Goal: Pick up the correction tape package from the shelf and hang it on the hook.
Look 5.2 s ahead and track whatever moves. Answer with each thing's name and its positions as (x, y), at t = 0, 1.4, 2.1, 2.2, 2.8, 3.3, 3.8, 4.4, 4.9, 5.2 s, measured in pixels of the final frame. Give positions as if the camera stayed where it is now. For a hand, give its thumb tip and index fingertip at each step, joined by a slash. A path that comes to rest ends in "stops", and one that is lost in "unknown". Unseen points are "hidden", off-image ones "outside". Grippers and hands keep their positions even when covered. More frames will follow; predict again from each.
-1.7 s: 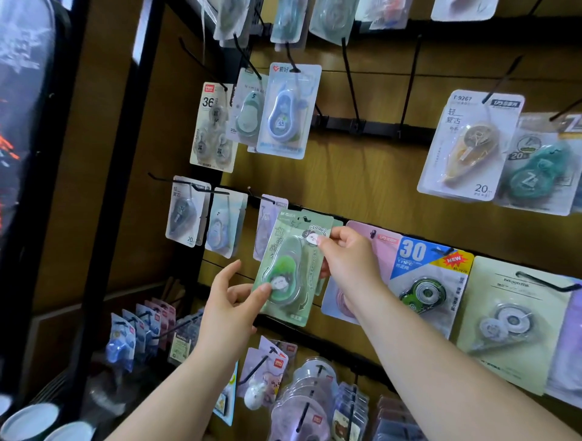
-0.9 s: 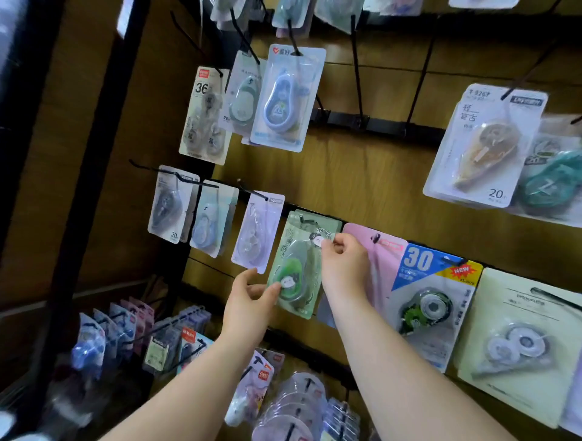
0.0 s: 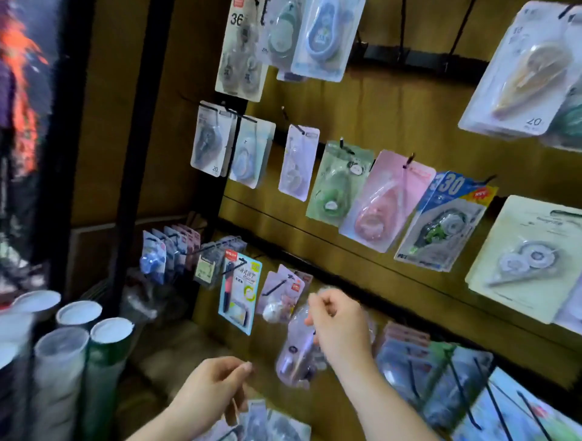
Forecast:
white package with blue 12m correction tape: hidden (284, 429) (284, 429) (284, 429) outside outside outside outside outside outside
lavender Moon correction tape package: hidden (253, 423) (252, 429) (257, 437) outside outside outside outside outside outside
left hand: (250, 361)/(257, 383) outside outside outside outside outside outside outside outside outside
right hand: (309, 293)/(309, 313) outside outside outside outside outside outside outside outside outside

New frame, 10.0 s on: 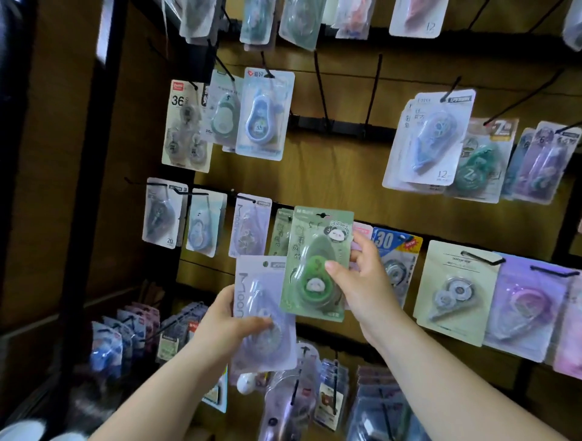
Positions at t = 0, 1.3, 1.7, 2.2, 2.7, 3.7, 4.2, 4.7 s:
green panda correction tape package: (318, 264) (289, 254) (289, 245) stops
lavender Moon correction tape package: (264, 314) (203, 312) (207, 295) (228, 250) (223, 226) (219, 227) (229, 231) (246, 229)
left hand: (273, 328)/(264, 294) (211, 318)/(193, 295) (213, 303)/(202, 284) (217, 271)/(208, 262) (209, 234)/(198, 225) (204, 236)/(192, 226) (215, 243)/(207, 238) (234, 243)/(228, 241)
right hand: (323, 259)/(338, 227) (293, 250)/(313, 226) (241, 270)/(246, 262) (253, 230)/(253, 242) (249, 209)/(245, 220) (248, 216)/(245, 224) (253, 218)/(253, 227) (263, 220)/(266, 219)

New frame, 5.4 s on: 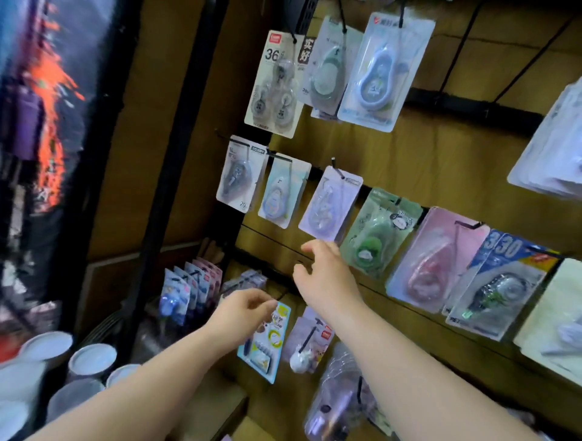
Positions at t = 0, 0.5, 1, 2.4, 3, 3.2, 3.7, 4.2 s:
left hand: (276, 297)/(278, 309) outside outside outside outside outside outside outside
right hand: (299, 258)/(299, 239) outside outside outside outside outside outside outside

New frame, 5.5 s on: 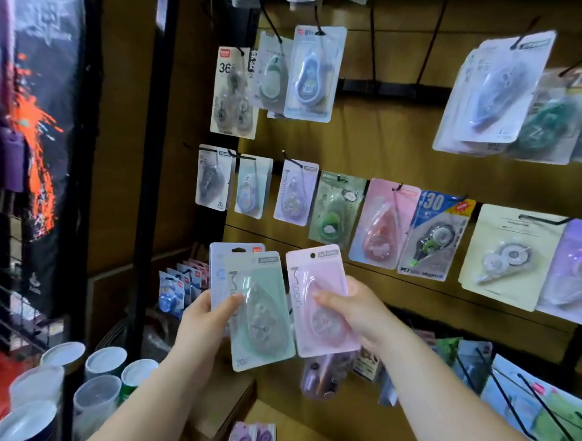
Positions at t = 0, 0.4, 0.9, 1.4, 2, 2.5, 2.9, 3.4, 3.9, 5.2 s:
pink Moon correction tape package: (323, 300) (287, 194) (277, 180) (290, 188) (281, 183) (281, 183) (281, 183) hidden hidden hidden
mint Moon correction tape package: (258, 310) (222, 291) (218, 282) (226, 285) (233, 275) (263, 251) (290, 231) (292, 187) (293, 194) (287, 194)
pale blue Deli correction tape package: (229, 271) (184, 246) (180, 230) (191, 235) (195, 229) (206, 238) (218, 235) (221, 236) (214, 239) (414, 80)
left hand: (241, 291)/(243, 284) (200, 272)/(207, 268) (200, 260)/(207, 257) (210, 264)/(217, 260) (218, 254)/(224, 249) (216, 248)/(226, 242) (219, 243)/(226, 239) (220, 243)/(228, 238) (215, 249)/(222, 244) (380, 104)/(369, 74)
right hand: (307, 291)/(306, 282) (279, 186)/(288, 179) (274, 174)/(275, 171) (286, 181)/(305, 186) (249, 261)/(254, 263) (272, 244)/(271, 248) (302, 221)/(301, 225) (303, 178)/(300, 184) (306, 189)/(303, 192) (434, 64)/(425, 65)

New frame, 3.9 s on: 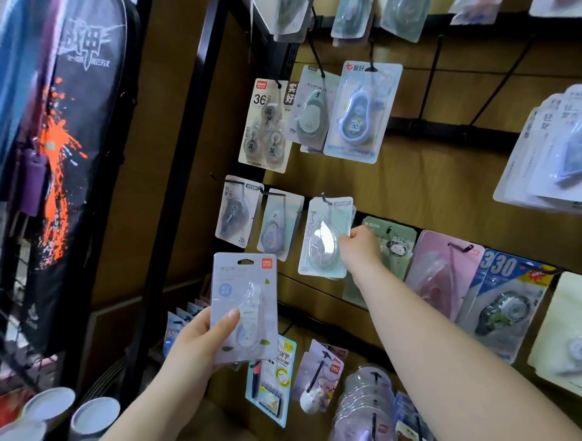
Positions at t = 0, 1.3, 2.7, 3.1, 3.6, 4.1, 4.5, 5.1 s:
pale blue Deli correction tape package: (244, 307) (512, 128) (533, 97) (514, 116) (492, 129) (534, 134) hidden hidden
left hand: (239, 308)/(247, 301) (455, 152)/(439, 117) (498, 129)/(478, 98) (477, 148)/(454, 119) (483, 237)/(482, 244) (448, 373)/(460, 390) outside outside
right hand: (344, 236)/(340, 239) (524, 109)/(514, 110) (565, 74)/(547, 79) (505, 118)/(531, 88) (489, 138)/(519, 109) (485, 276)/(484, 291) outside outside

